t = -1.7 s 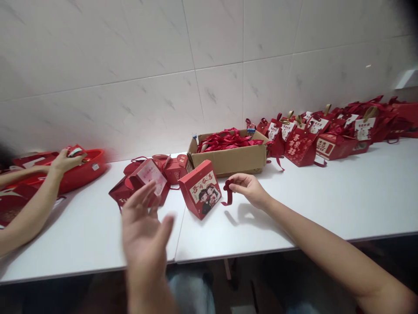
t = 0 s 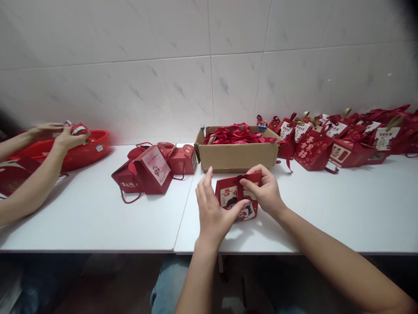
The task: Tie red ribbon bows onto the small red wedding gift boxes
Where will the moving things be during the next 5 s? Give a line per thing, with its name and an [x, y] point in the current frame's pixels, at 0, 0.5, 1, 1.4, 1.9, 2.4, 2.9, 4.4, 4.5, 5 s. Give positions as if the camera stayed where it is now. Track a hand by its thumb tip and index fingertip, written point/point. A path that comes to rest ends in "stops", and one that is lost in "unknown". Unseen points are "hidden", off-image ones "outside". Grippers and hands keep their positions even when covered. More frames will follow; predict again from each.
red gift box with couple picture: [238, 197] [235, 207] [229, 223] [232, 215] [233, 213] [231, 214] [230, 205] [240, 209] [248, 211] [363, 168]
short red ribbon strap: [240, 189] [221, 199] [196, 224] [225, 226] [225, 219] [227, 229] [224, 210] [230, 205] [245, 196] [377, 153]
left hand: [241, 198]/[216, 173] [211, 205]/[212, 210] unknown
right hand: [239, 181]/[249, 178] [234, 192]/[244, 185] [237, 225]/[246, 212] [239, 227]/[249, 220] [238, 228]/[250, 220] [238, 225]/[249, 217] [235, 214]/[231, 201] [251, 225]/[245, 193] [265, 220]/[258, 200] [367, 178]/[377, 178]

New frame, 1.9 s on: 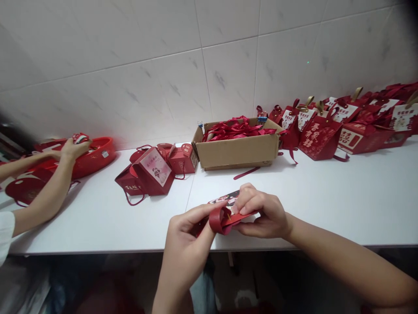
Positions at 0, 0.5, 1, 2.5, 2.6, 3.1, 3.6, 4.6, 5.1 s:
red gift box with couple picture: [229, 212] [227, 213] [227, 203] [239, 207] [248, 208] [377, 153] [356, 137] [352, 136] [352, 136]
short red ribbon strap: [219, 220] [221, 230] [220, 209] [227, 204] [243, 193] [394, 135] hidden hidden hidden
left hand: [223, 215]/[230, 205] [225, 225]/[232, 213] [223, 207]/[212, 186] [232, 204]/[233, 203] [241, 205]/[231, 182] [238, 204]/[229, 181] [236, 203]/[230, 183] [235, 204]/[231, 189] [233, 207]/[231, 186]
right hand: [234, 227]/[244, 219] [234, 225]/[243, 216] [232, 212]/[226, 200] [250, 223]/[243, 190] [266, 217]/[257, 196] [382, 164]/[395, 163] [358, 147]/[381, 140] unknown

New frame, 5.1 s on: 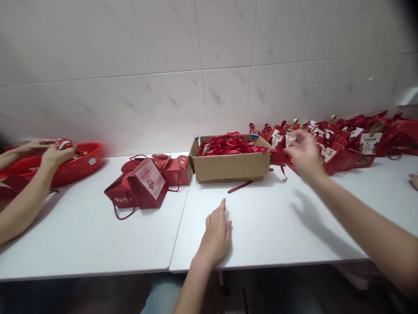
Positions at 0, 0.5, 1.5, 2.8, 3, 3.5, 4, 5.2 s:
short red ribbon strap: hidden hidden hidden [208, 203] [203, 209] [207, 208] [209, 227] [210, 226]
left hand: [228, 221]/[227, 200] [213, 204]/[204, 181] [216, 201]/[214, 193] [201, 200]/[208, 205] [212, 205]/[211, 206] [212, 205]/[213, 205] [217, 216]/[218, 210] [212, 218]/[215, 219]
right hand: [298, 139]/[284, 147] [239, 181]/[237, 174] [254, 150]/[257, 148] [215, 206]/[214, 201] [215, 208]/[214, 206] [221, 194]/[214, 190] [220, 220]/[220, 220] [218, 222]/[219, 219]

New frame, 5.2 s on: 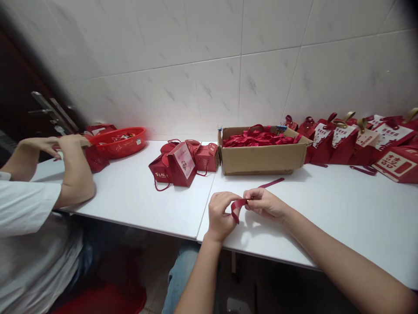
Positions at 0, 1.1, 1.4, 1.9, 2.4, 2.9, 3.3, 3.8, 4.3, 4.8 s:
short red ribbon strap: [237, 208] [240, 193] [240, 194] [243, 197] [244, 194] [244, 197] [244, 197] [244, 195] [247, 196] [242, 201]
red gift box with pink panel: [182, 164] [231, 192] [240, 194] [249, 199] [250, 201] [252, 204] [252, 203] [251, 204] [256, 204] [255, 211]
left hand: [240, 202]/[243, 202] [223, 178]/[214, 166] [234, 182]/[234, 183] [244, 186]/[240, 184] [241, 188]/[239, 184] [247, 192]/[244, 184] [248, 193]/[245, 187] [248, 193]/[245, 187] [247, 198]/[249, 191] [244, 195]/[248, 188]
right hand: [246, 205]/[247, 203] [256, 199]/[259, 194] [254, 199]/[257, 195] [251, 196]/[252, 193] [252, 193]/[254, 191] [252, 194]/[255, 192] [252, 195]/[256, 191] [255, 193]/[258, 190] [255, 191]/[264, 175] [255, 206]/[266, 200]

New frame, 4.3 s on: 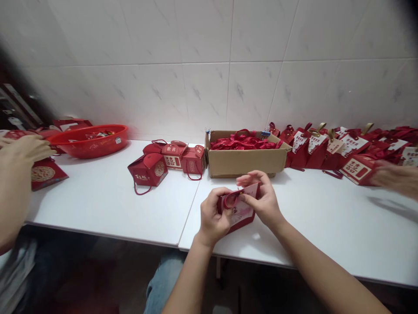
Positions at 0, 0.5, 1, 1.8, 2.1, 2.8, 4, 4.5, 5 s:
short red ribbon strap: [230, 201] [224, 205] [230, 209] [231, 210] [229, 209] [229, 204] [278, 165] [375, 151] [375, 149]
red gift box with pink panel: [239, 208] [238, 215] [239, 216] [238, 214] [238, 212] [237, 215] [279, 187] [366, 168] [366, 167]
left hand: [231, 202]/[232, 195] [227, 199]/[231, 192] [242, 202]/[243, 201] [235, 208]/[236, 205] [234, 208]/[237, 207] [236, 204]/[234, 207] [237, 208]/[232, 193] [236, 209]/[234, 202] [236, 208]/[234, 201]
right hand: [238, 195]/[247, 179] [238, 211]/[249, 204] [238, 211]/[248, 205] [237, 209]/[235, 191] [239, 210]/[238, 201] [239, 208]/[241, 201] [281, 199]/[286, 183] [319, 186]/[335, 185] [354, 183]/[384, 183]

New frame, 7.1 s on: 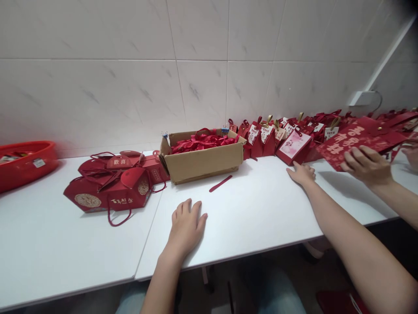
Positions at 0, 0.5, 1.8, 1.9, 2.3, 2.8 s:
hexagonal red box with cord handles: [126, 189] [126, 189] [164, 197] [179, 205] [193, 207] [192, 207]
left hand: [203, 214]/[201, 206] [204, 216]/[202, 208] [154, 212]/[139, 194] [168, 218]/[158, 192] [181, 227]/[177, 193] [181, 227]/[175, 193]
right hand: [287, 168]/[293, 163] [252, 176]/[253, 164] [219, 166]/[216, 167] [225, 164]/[221, 164] [210, 145]/[208, 142] [197, 134]/[199, 138]

